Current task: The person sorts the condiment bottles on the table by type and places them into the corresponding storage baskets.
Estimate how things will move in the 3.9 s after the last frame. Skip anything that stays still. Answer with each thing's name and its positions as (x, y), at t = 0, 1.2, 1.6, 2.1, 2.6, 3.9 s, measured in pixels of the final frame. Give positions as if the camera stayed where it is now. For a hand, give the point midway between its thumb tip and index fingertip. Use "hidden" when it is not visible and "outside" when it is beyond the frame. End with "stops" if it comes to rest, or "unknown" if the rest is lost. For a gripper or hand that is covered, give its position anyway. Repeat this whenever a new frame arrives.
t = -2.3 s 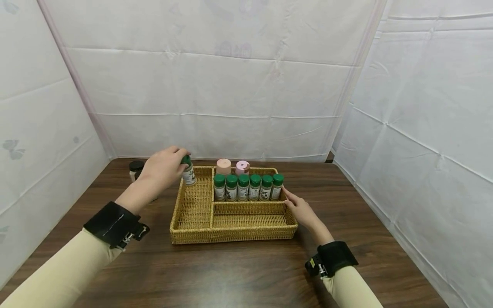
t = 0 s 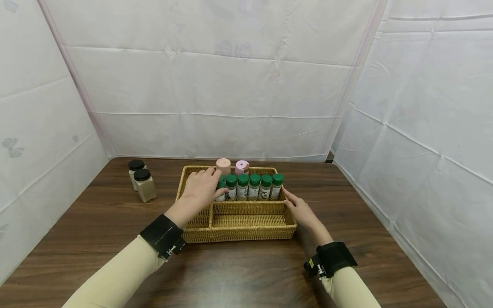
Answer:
black-lidded jar of tan powder: (145, 186) (148, 187) (148, 187) (149, 190) (152, 189) (193, 170)
left hand: (217, 183) (142, 174) (142, 175) (142, 177) (146, 175) (189, 158)

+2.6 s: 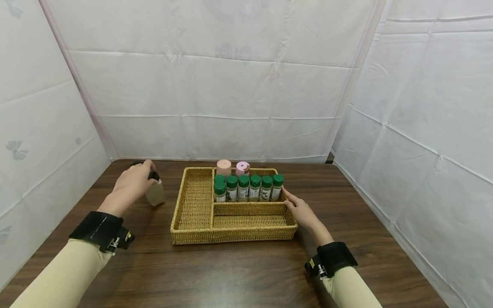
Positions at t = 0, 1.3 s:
black-lidded jar of tan powder: (154, 190) (194, 171)
left hand: (148, 176) (190, 159)

